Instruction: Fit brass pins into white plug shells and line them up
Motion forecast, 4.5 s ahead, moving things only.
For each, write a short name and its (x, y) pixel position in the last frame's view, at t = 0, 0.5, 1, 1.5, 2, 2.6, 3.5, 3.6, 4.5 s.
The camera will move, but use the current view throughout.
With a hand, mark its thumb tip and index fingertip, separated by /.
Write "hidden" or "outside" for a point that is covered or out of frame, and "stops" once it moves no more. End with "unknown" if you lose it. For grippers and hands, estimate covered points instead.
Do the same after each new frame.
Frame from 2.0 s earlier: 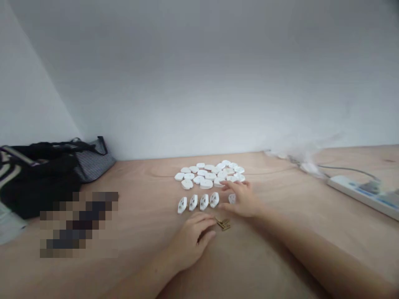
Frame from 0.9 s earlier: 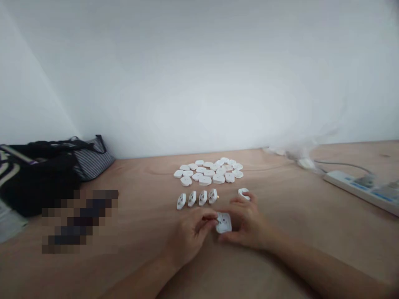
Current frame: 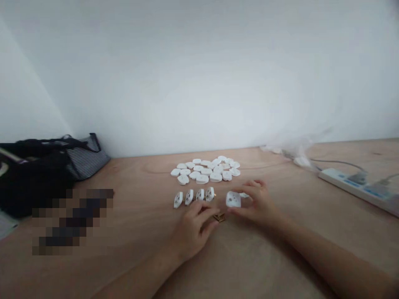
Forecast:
white plug shell: (233, 199) (232, 202) (228, 211) (223, 221) (221, 220) (218, 223) (210, 212) (210, 212) (214, 216)
left hand: (216, 221)/(221, 214) (213, 221)/(216, 219) (210, 215)/(210, 221) (213, 213)/(211, 221) (214, 211)/(211, 220) (216, 214)/(209, 213) (210, 224)/(209, 205) (211, 224)/(210, 205) (214, 228)/(216, 210)
right hand: (230, 211)/(231, 194) (229, 214)/(229, 196) (225, 227)/(223, 206) (220, 234)/(214, 213) (220, 231)/(213, 205) (216, 242)/(213, 198) (228, 222)/(225, 219) (228, 219)/(226, 221) (221, 217)/(223, 220)

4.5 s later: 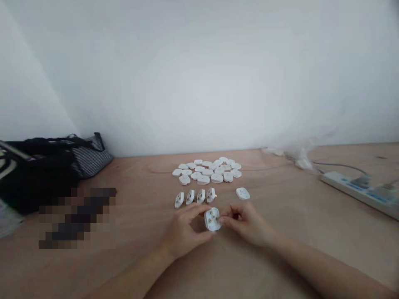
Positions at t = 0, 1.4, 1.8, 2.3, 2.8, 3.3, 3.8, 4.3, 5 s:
white plug shell: (213, 219) (219, 195) stops
white plug shell: (243, 194) hidden (241, 195) (227, 216) (225, 217) (218, 219) (219, 221) (229, 207) (220, 223)
brass pin: hidden hidden hidden hidden hidden hidden hidden (217, 223) (211, 216)
left hand: (213, 230)/(215, 213) (214, 229)/(223, 214) (213, 225)/(224, 219) (207, 222)/(214, 222) (208, 219)/(211, 224) (209, 217)/(210, 218) (215, 223)/(218, 221) (215, 228)/(220, 220) (208, 218)/(212, 205)
right hand: (219, 220)/(221, 223) (221, 200)/(219, 187) (240, 202)/(234, 187) (231, 225)/(221, 209) (227, 232)/(222, 213) (217, 235)/(216, 216) (217, 237)/(216, 216) (228, 218)/(229, 201) (223, 239)/(217, 216)

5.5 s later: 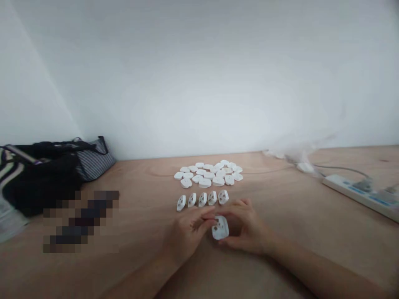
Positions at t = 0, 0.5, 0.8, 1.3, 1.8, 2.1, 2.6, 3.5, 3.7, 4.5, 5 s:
white plug shell: (220, 228) (220, 225) (213, 217) (214, 223) (215, 222) (216, 223) (218, 220) (233, 196) stops
brass pin: hidden hidden hidden (228, 215) (222, 219) (220, 221) hidden hidden hidden hidden hidden
left hand: (215, 222)/(216, 209) (223, 249)/(221, 213) (216, 231)/(214, 208) (217, 236)/(215, 212) (220, 236)/(217, 213) (222, 237)/(218, 214) (221, 235)/(215, 206) (222, 261)/(228, 226) (222, 259)/(227, 226) (213, 247)/(218, 224) (206, 237)/(210, 230)
right hand: (223, 245)/(214, 216) (222, 246)/(220, 203) (224, 241)/(220, 219) (230, 214)/(227, 215) (225, 218)/(223, 220) (223, 222)/(222, 224) (225, 237)/(220, 204) (235, 199)/(234, 188) unknown

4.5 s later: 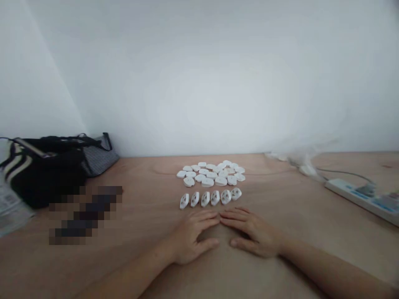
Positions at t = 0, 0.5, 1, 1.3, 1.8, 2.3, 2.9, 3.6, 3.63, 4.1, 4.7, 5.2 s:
white plug shell: (184, 201) (184, 201) (185, 200) (199, 208) (217, 221) (217, 218) (183, 199) (187, 201) stops
white plug shell: (195, 199) (195, 199) (195, 199) (195, 199) (195, 199) (195, 199) (195, 199) (196, 199) (196, 198) (214, 224) (215, 222) (211, 219)
left hand: (218, 244)/(223, 222) (211, 234)/(215, 227) (188, 206)/(191, 190) (202, 219)/(205, 200) (220, 233)/(220, 214) (217, 229)/(222, 219) (186, 207)/(184, 191) (197, 204)/(201, 192) (197, 204)/(201, 192) (214, 234)/(213, 217) (214, 234)/(220, 218) (211, 228)/(211, 211)

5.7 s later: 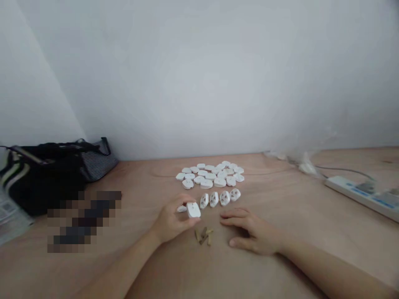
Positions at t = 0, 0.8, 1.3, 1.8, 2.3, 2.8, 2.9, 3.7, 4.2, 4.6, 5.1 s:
white plug shell: (193, 210) (192, 202) stops
white plug shell: (204, 201) (204, 201) (204, 201) (205, 198) (215, 229) (215, 223) (214, 223) (213, 224) (225, 230) (225, 224) (234, 213)
left hand: (196, 216)/(196, 204) (196, 211)/(194, 195) (199, 210)/(199, 189) (207, 208)/(211, 191) (216, 241)/(218, 222) (215, 236)/(223, 220) (215, 235)/(221, 223) (214, 235)/(217, 222) (227, 246)/(227, 217) (218, 227)/(218, 230) (198, 212)/(203, 204)

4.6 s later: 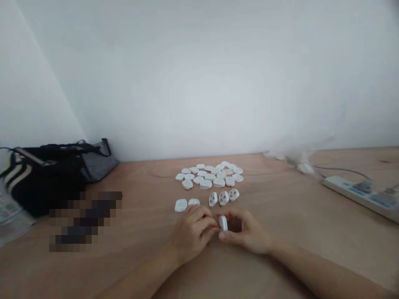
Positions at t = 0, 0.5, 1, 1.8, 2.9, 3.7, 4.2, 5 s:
white plug shell: (223, 223) (232, 212) (232, 220) (220, 200) (200, 204) stops
white plug shell: (213, 199) (213, 199) (213, 199) (213, 199) (217, 204) (229, 221) (225, 220) (221, 222)
brass pin: hidden hidden hidden hidden hidden (234, 219) (227, 221) (215, 226)
left hand: (216, 226)/(216, 229) (197, 212)/(201, 204) (193, 211)/(197, 201) (190, 210)/(193, 198) (202, 252)/(206, 222) (221, 241)/(221, 215) (214, 247)/(212, 212) (217, 230)/(218, 228)
right hand: (219, 237)/(217, 222) (231, 215)/(227, 206) (230, 231)/(226, 215) (217, 209)/(213, 191) (217, 215)/(214, 197) (231, 236)/(224, 214) (227, 234)/(224, 216) (223, 239)/(218, 210)

